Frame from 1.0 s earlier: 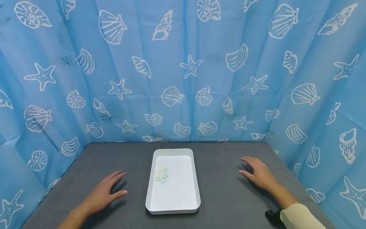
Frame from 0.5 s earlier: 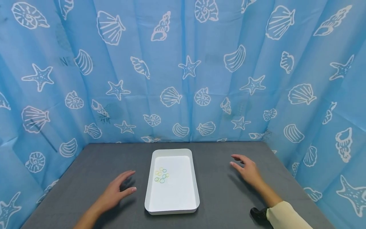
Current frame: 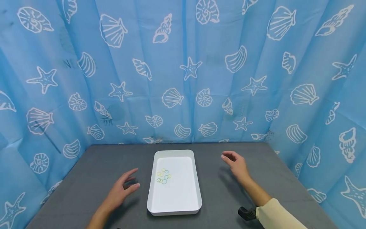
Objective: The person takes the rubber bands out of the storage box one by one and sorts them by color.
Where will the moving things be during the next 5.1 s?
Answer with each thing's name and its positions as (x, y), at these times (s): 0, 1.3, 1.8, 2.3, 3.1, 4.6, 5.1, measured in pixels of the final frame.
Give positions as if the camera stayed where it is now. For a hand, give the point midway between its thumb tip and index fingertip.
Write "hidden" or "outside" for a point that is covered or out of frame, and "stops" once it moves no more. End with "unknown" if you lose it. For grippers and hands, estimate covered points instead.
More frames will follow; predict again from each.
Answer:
left hand: (142, 175) (152, 176) (156, 182) stops
right hand: (226, 155) (192, 146) (182, 149) (171, 162) (172, 175) stops

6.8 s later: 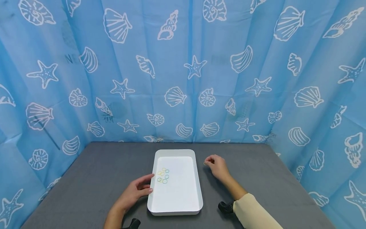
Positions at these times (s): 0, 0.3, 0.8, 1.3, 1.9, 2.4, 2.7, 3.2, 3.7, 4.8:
right hand: (208, 163) (209, 165) (210, 164) (211, 163) (211, 162) (213, 161) (213, 160) (213, 160) (204, 154) (183, 152)

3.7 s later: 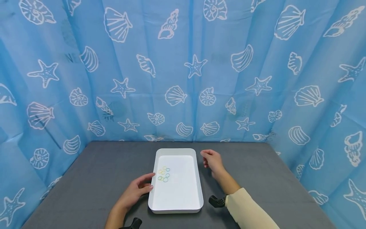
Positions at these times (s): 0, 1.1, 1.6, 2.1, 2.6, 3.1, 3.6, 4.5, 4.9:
blue-green rubber band: (168, 170) (168, 170) (168, 170) (168, 170) (169, 170) (169, 170) (169, 171) (169, 166) (177, 154)
right hand: (204, 153) (184, 151) (177, 161) (174, 167) (172, 169) (173, 170) (173, 170) (173, 165) (181, 153)

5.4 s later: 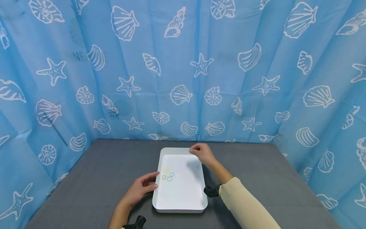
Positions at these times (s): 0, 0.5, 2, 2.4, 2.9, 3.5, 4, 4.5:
blue-green rubber band: (190, 153) (197, 155) (213, 165) stops
right hand: (193, 151) (201, 155) (217, 164) (218, 164) (219, 164) (219, 162) (211, 160) (203, 155)

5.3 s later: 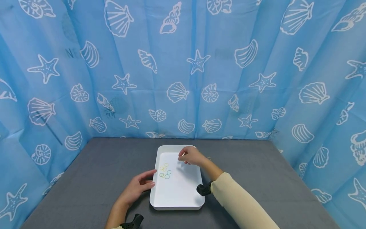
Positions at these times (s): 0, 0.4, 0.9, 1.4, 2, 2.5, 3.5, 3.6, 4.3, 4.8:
blue rubber band: (169, 172) (169, 172) (169, 172) (169, 172) (169, 171) (169, 171) (169, 172) (169, 172) (174, 165) (181, 160)
right hand: (182, 158) (176, 166) (173, 170) (173, 171) (173, 171) (174, 171) (174, 172) (174, 172) (178, 163) (185, 159)

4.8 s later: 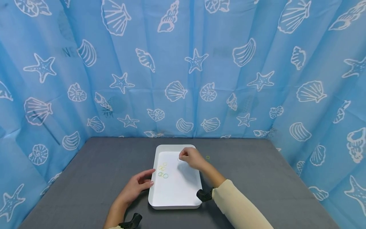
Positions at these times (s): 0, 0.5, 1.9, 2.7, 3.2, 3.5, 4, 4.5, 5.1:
blue rubber band: (180, 159) (191, 159) (213, 163) (214, 162) (215, 161) (215, 162) hidden hidden hidden
right hand: (184, 158) (195, 158) (218, 162) (219, 161) (219, 160) (219, 159) (213, 157) (204, 152) (194, 150)

